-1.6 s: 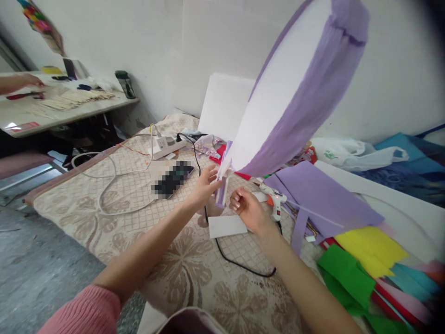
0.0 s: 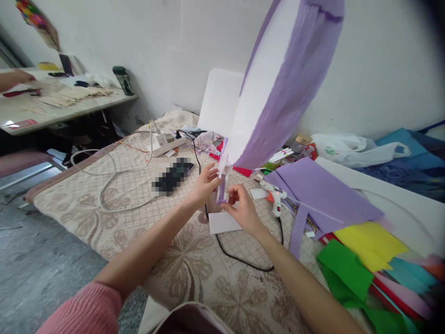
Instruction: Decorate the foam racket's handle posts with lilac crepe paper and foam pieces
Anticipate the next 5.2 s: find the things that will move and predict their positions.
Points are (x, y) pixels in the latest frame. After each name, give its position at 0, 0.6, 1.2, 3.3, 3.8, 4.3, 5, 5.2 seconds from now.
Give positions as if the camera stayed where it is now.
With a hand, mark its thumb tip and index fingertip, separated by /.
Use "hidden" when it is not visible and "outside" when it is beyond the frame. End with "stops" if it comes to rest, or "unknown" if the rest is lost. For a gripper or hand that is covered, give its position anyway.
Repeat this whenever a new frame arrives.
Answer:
white foam racket with lilac crepe paper trim: (280, 88) (276, 93) (268, 102) (364, 154) (340, 243) (269, 281) (222, 265) (217, 260)
rectangular white foam piece: (226, 222) (227, 227) (228, 236) stops
left hand: (225, 180)/(219, 165) (225, 180)/(221, 165) (225, 179)/(220, 166) (222, 166)/(224, 168) (214, 168)/(215, 167) (214, 171)/(214, 177) (197, 158)/(200, 152) (213, 169)/(216, 164)
right hand: (220, 202)/(228, 194) (238, 228)/(228, 221) (229, 193)/(227, 185) unknown

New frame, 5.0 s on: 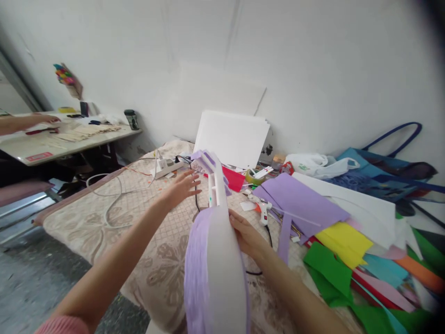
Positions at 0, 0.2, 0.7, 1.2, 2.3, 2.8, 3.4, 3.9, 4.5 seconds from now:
white foam racket with lilac crepe paper trim: (216, 264) (211, 262) (199, 262) (201, 265) (215, 248) (210, 242) (212, 240) (212, 241) (209, 236)
rectangular white foam piece: (216, 226) (216, 226) (216, 226) (221, 233) (231, 155) (218, 154) (219, 153) (218, 156) (239, 178)
left hand: (194, 176)/(196, 171) (206, 183)/(208, 180) (208, 178)/(203, 162) (208, 182)/(205, 167) (216, 182)/(212, 162) (218, 178)/(213, 157) (221, 175)/(221, 162) (221, 176)/(221, 160) (218, 171)/(220, 163)
right hand: (228, 219)/(222, 211) (219, 222)/(212, 213) (211, 230)/(203, 223) (223, 230)/(217, 222) (245, 161)/(243, 160) (236, 159)/(231, 156) (237, 157)/(231, 155) (236, 161)/(230, 158) (251, 179)/(250, 174)

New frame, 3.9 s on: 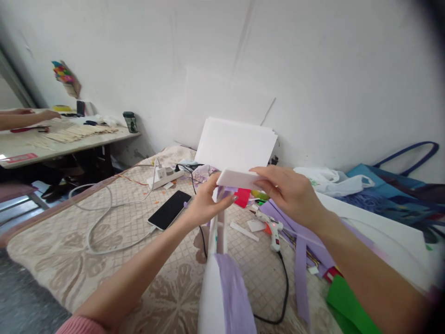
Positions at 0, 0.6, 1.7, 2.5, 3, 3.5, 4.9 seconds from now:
white foam racket with lilac crepe paper trim: (226, 289) (223, 286) (224, 279) (221, 279) (221, 283) (223, 282) (217, 274)
rectangular white foam piece: (241, 180) (256, 200) (243, 260) stops
left hand: (234, 197)/(233, 177) (231, 191)/(234, 181) (225, 185)/(225, 183) (224, 180)/(223, 180) (222, 177)/(220, 181) (223, 176)/(221, 181) (217, 176)/(217, 178)
right hand: (257, 182)/(248, 177) (268, 200)/(264, 193) (238, 182)/(235, 185) (233, 179)/(233, 182) (263, 232)/(262, 239) (269, 234)/(279, 242) (261, 242)/(258, 233)

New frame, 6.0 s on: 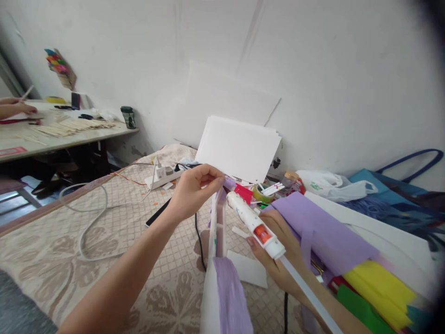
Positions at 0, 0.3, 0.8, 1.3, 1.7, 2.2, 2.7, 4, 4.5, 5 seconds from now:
white foam racket with lilac crepe paper trim: (225, 291) (226, 292) (225, 292) (225, 293) (225, 293) (226, 293) (229, 304) (229, 299) (227, 291) (225, 293)
rectangular white foam piece: (248, 269) (248, 269) (248, 269) (248, 269) (248, 269) (248, 269) (248, 269) (248, 270) (245, 259) (272, 189)
right hand: (252, 234)/(247, 228) (254, 234)/(250, 232) (252, 234)/(249, 233) (260, 239)/(259, 234) (262, 240)/(259, 237) (257, 243)/(258, 243) (257, 226)/(258, 231) (262, 258)/(268, 242) (249, 274)/(246, 249) (264, 203)/(279, 177)

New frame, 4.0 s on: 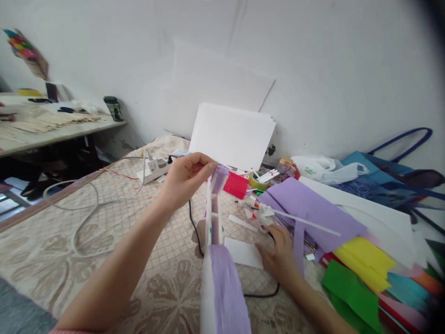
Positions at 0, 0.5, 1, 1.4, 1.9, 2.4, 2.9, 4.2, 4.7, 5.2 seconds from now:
rectangular white foam piece: (243, 253) (240, 244) hidden (235, 153) (225, 163) (232, 155) (231, 159) (243, 162) stops
left hand: (216, 166)/(216, 172) (217, 166)/(216, 171) (215, 163)/(218, 170) (211, 165)/(217, 160) (209, 158)/(215, 168) (214, 162)/(218, 168) (219, 175)/(219, 169) (214, 165)/(216, 166) (214, 165)/(214, 169) (218, 171)/(212, 179)
right hand: (258, 241)/(262, 226) (245, 257)/(241, 235) (257, 189)/(271, 161) (236, 174)/(242, 143) (236, 182)/(238, 152) (241, 174)/(253, 145) (239, 176)/(250, 148) (224, 178)/(227, 161) stops

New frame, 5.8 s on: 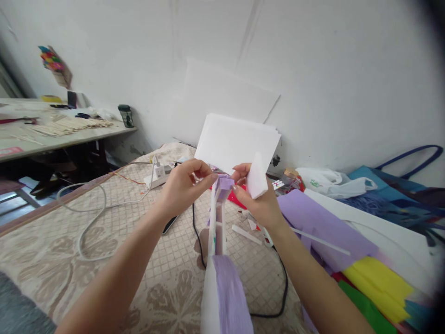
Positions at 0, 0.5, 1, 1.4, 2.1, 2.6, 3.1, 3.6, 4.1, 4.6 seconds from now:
rectangular white foam piece: (257, 176) (257, 176) (256, 177) (256, 178) (251, 182) (259, 180) (272, 177) (272, 197) (274, 194) (272, 200)
left hand: (217, 175)/(212, 181) (220, 185)/(217, 191) (215, 187)/(215, 191) (215, 183)/(215, 189) (222, 181)/(221, 173) (224, 184)/(223, 182) (222, 185)/(224, 180) (227, 184)/(228, 182) (223, 182)/(233, 180) (224, 188)/(238, 176)
right hand: (232, 187)/(235, 172) (233, 189)/(235, 173) (232, 189)/(234, 173) (231, 189)/(235, 172) (228, 188)/(233, 172) (232, 189)/(236, 172) (240, 183)/(245, 170) (244, 196)/(247, 187) (246, 199)/(245, 190) (244, 204)/(246, 194)

